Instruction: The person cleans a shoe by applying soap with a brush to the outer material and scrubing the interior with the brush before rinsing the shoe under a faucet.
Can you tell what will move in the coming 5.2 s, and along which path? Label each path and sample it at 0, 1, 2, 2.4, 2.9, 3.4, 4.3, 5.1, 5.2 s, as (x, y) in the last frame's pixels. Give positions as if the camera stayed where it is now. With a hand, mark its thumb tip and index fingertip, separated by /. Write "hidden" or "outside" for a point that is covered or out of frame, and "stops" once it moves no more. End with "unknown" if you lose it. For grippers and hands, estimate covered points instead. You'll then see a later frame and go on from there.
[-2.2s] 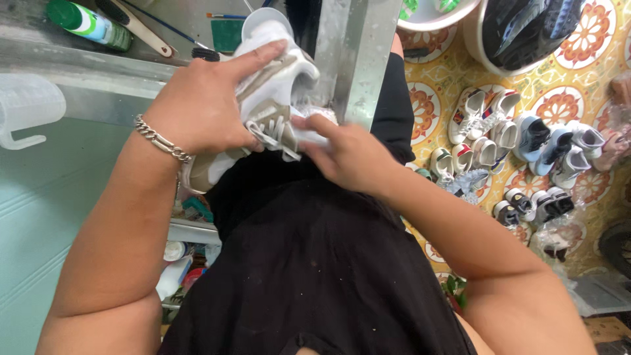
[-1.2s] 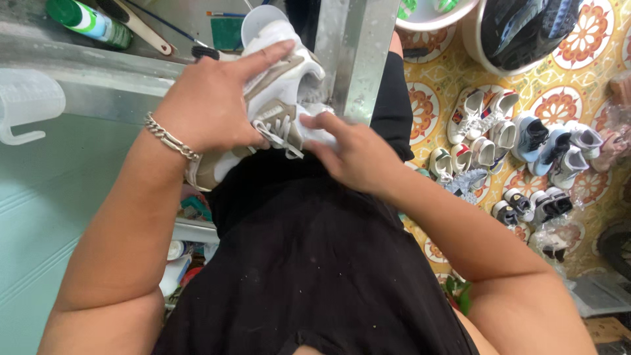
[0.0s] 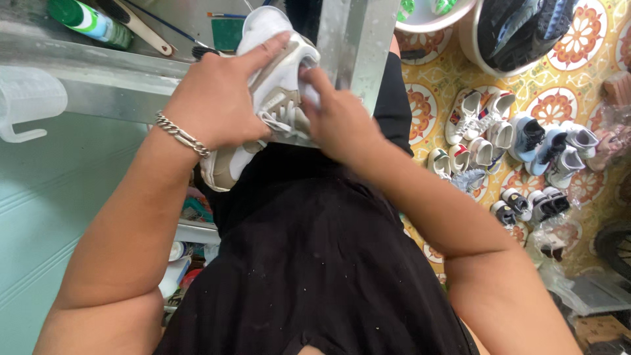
white and beige sneaker: (264, 106) (238, 146) (247, 144) (255, 143) (284, 147) (301, 168) (289, 178) stops
white long-handled scrub brush: (310, 94) (289, 111) outside outside (240, 68) (277, 38) (274, 26) (288, 58) (277, 77)
left hand: (270, 132)/(291, 36) (211, 84)/(190, 44) (192, 40)/(219, 61) (208, 39)/(233, 60) (260, 58)/(271, 43) (286, 83)/(293, 70) (212, 50)/(300, 87) (217, 54)/(304, 76) (220, 50)/(306, 77)
right hand: (307, 108)/(310, 83) (305, 141)/(295, 95) outside outside outside/(253, 36) outside/(297, 13) outside/(294, 19) (294, 20)/(308, 55) (294, 36)/(303, 65)

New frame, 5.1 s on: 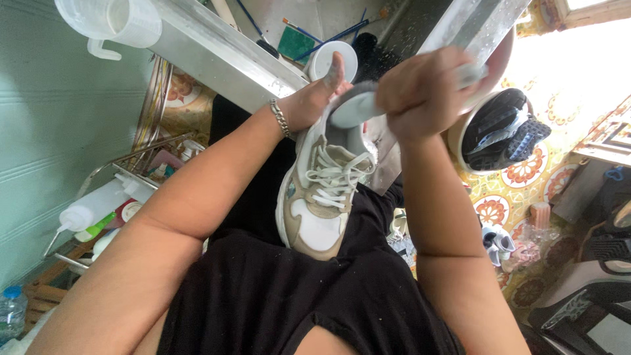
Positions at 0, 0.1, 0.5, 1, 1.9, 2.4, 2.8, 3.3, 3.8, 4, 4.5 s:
white long-handled scrub brush: (399, 94) (380, 101) (377, 113) (396, 86) (387, 97) (395, 84) (378, 103) (410, 76) (389, 88) (370, 110) (398, 70)
left hand: (329, 58)/(366, 105) (331, 56)/(367, 107) (332, 59)/(366, 104) (331, 63)/(364, 105) (335, 67)/(369, 101) (337, 63)/(368, 92) (339, 64)/(372, 100) (339, 61)/(365, 79) (337, 65)/(373, 102) (340, 65)/(377, 94) (335, 58)/(373, 103)
right hand: (427, 74)/(411, 99) (417, 83)/(402, 104) (447, 60)/(430, 89) (426, 54)/(419, 86) (436, 64)/(425, 89) (401, 66)/(396, 81) (390, 74)/(390, 85) (421, 52)/(405, 76) (397, 64)/(395, 68) (386, 68)/(387, 66) (419, 40)/(411, 63)

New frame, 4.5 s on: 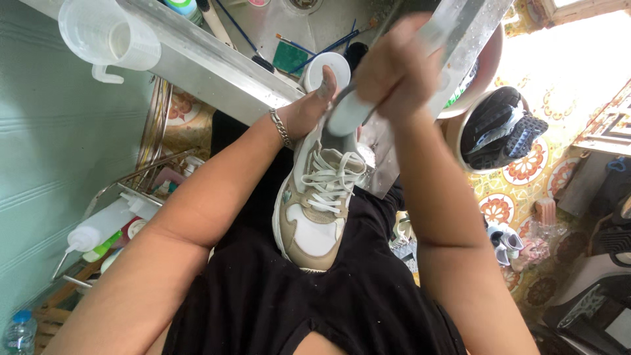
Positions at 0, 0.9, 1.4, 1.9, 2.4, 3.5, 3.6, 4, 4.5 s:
white and beige sneaker: (318, 189) (317, 189) (319, 184) (308, 141) outside outside outside outside outside
white long-handled scrub brush: (383, 79) (361, 98) (385, 51) outside outside stops
left hand: (322, 70)/(364, 110) (324, 72)/(366, 107) (316, 79)/(348, 126) (266, 92)/(297, 64) outside unknown
right hand: (400, 50)/(395, 71) (405, 42)/(399, 63) (418, 22)/(397, 34) (324, 48)/(325, 39) outside outside outside outside outside

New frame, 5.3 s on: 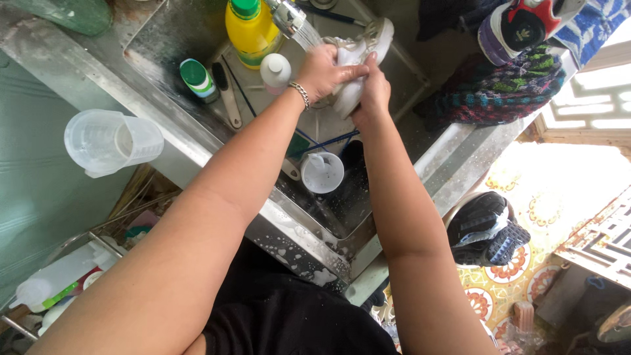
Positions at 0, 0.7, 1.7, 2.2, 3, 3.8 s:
white and beige sneaker: (357, 67) (350, 71) (346, 71) (349, 67) (321, 79) (335, 103)
left hand: (364, 68)/(349, 66) (355, 50)/(346, 61) (360, 58)/(339, 71) (351, 41)/(341, 64) (337, 85)/(321, 95) (326, 51)/(335, 63)
right hand: (375, 54)/(355, 58) (362, 54)/(345, 60) (361, 56)/(347, 62) (362, 54)/(345, 58) (332, 50)/(312, 62) (341, 97)/(331, 102)

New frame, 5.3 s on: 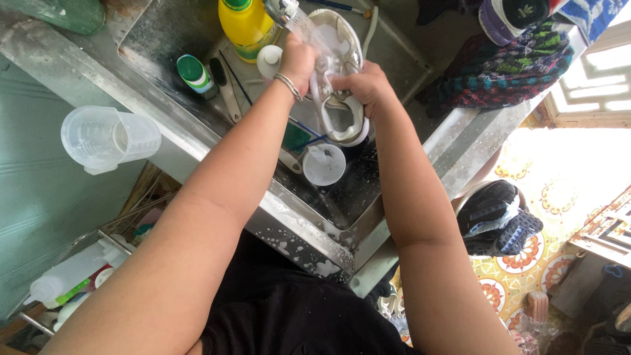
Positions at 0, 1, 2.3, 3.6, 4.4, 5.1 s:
white and beige sneaker: (337, 75) (337, 62) (364, 32) (390, 31) (380, 33) (347, 47)
left hand: (315, 42)/(313, 30) (323, 25)/(330, 34) (321, 65)/(324, 36) (344, 50)/(360, 40) (320, 53)/(327, 56) (319, 66)/(325, 46)
right hand: (332, 81)/(338, 73) (331, 62)/(341, 47) (361, 26)/(380, 20) (385, 25)/(420, 10) (365, 40)/(400, 15) (346, 30)/(354, 29)

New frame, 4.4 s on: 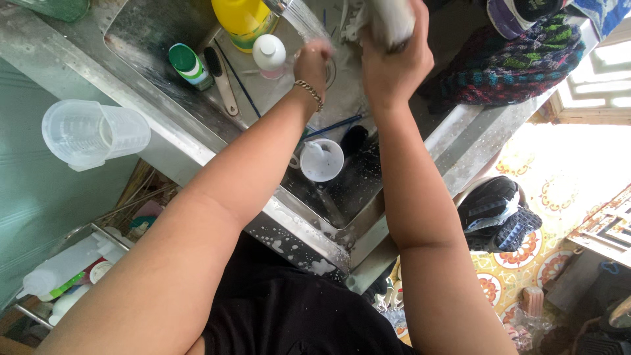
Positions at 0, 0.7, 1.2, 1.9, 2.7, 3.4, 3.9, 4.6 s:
white and beige sneaker: (385, 20) (349, 34) (350, 30) (330, 54) (312, 72) (339, 49) (348, 44) (356, 42)
left hand: (322, 40)/(328, 44) (321, 54)/(326, 33) (317, 57)/(322, 41) (303, 65)/(323, 73) (291, 89)/(319, 92) (334, 36)/(330, 40) (347, 20)/(345, 28) (351, 18)/(354, 32)
right hand: (368, 27)/(407, 1) (349, 16)/(358, 15) (358, 14)/(360, 10) (341, 21)/outside (332, 27)/(321, 25) (345, 22)/(327, 40) (355, 25)/(337, 33) (365, 25)/(347, 26)

